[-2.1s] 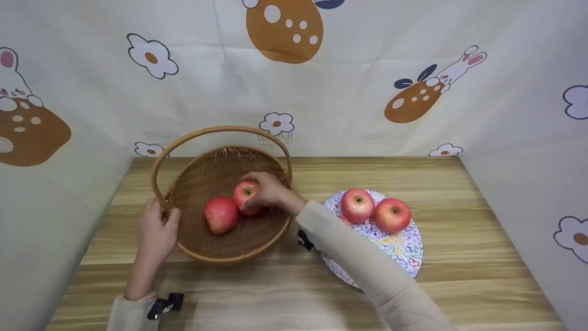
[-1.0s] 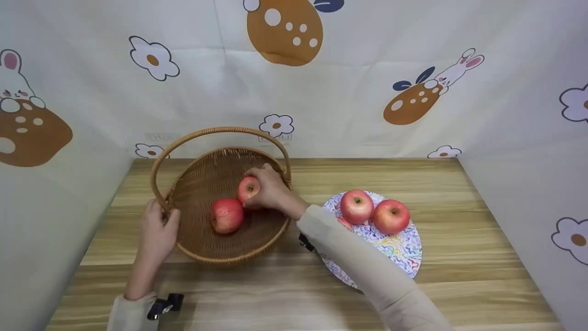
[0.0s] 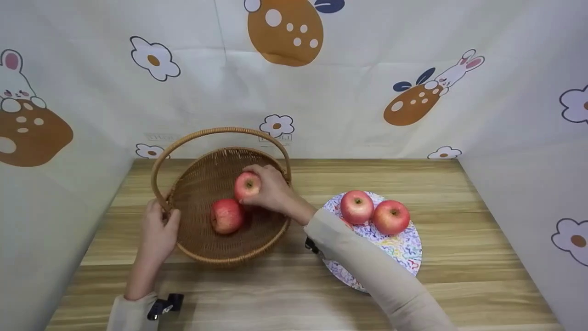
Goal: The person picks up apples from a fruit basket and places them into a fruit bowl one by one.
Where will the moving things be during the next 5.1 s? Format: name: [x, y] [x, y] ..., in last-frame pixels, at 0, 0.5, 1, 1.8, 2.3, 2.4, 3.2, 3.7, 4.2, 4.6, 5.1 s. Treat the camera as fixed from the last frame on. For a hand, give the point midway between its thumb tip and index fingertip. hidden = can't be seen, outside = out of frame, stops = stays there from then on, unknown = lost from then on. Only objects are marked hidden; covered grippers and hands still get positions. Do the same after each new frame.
red apple: [249, 188] [249, 192] [247, 198] [248, 202] [249, 204] [249, 204] [251, 206] [253, 210] [255, 213] [258, 215] [261, 217]
right hand: [239, 189] [238, 192] [237, 197] [237, 204] [238, 205] [238, 205] [239, 207] [241, 211] [241, 214] [244, 215] [248, 218]

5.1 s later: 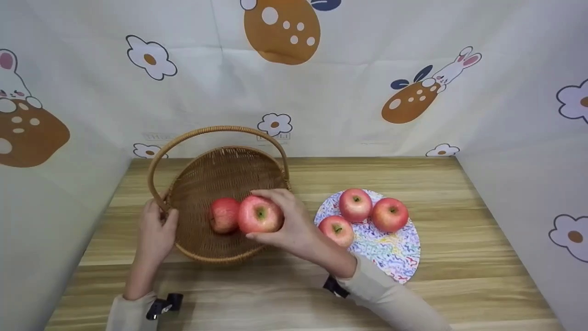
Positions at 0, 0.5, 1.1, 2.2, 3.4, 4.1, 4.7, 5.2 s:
red apple: [259, 216] [263, 219] [271, 220] [287, 224] [313, 224] [323, 224] [330, 227] [335, 229]
right hand: [246, 217] [250, 221] [258, 221] [274, 224] [301, 224] [311, 225] [318, 226] [324, 228]

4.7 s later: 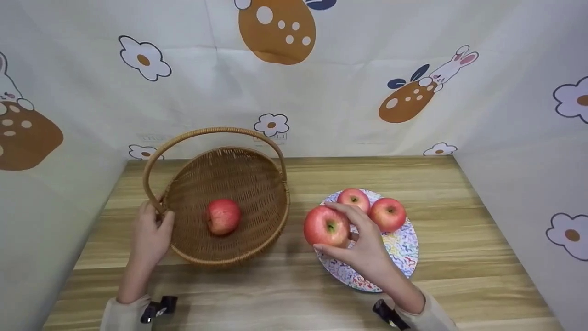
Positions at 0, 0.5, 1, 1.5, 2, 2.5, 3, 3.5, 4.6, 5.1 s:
red apple: [327, 228] [332, 230] [342, 231] [353, 231] [361, 231] [369, 230] [374, 231] [373, 232] [370, 235] [370, 236]
right hand: [315, 227] [321, 229] [332, 229] [343, 231] [352, 229] [360, 227] [364, 228] [364, 230] [360, 233] [360, 234]

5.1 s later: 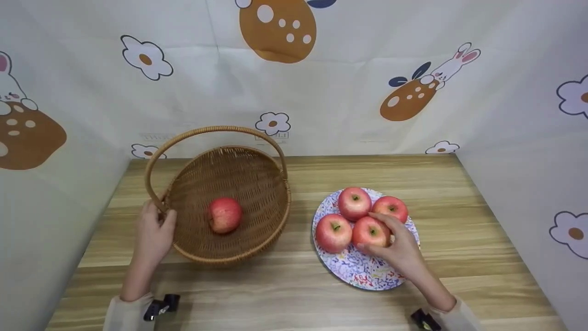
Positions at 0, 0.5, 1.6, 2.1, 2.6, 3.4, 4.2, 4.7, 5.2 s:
right hand: [361, 233] [360, 233] [366, 232] [368, 230] [368, 229] [363, 226] [351, 222] [340, 218] [329, 216]

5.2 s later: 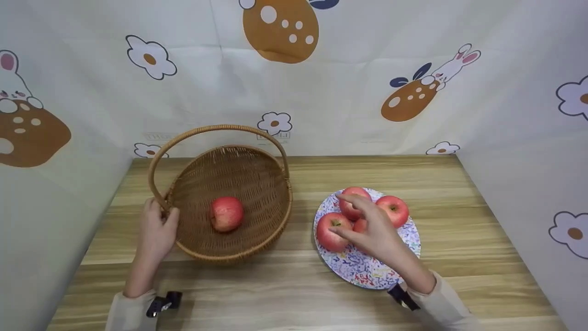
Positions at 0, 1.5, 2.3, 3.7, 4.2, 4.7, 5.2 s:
right hand: [330, 215] [299, 212] [284, 210] [261, 206] [254, 206] [247, 208] [241, 209]

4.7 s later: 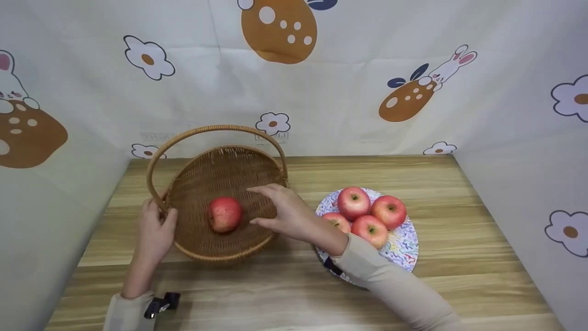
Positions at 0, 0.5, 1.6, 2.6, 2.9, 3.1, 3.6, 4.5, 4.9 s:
right hand: [246, 208] [239, 209] [228, 211] [220, 214] [219, 214] [216, 215] [211, 214] stops

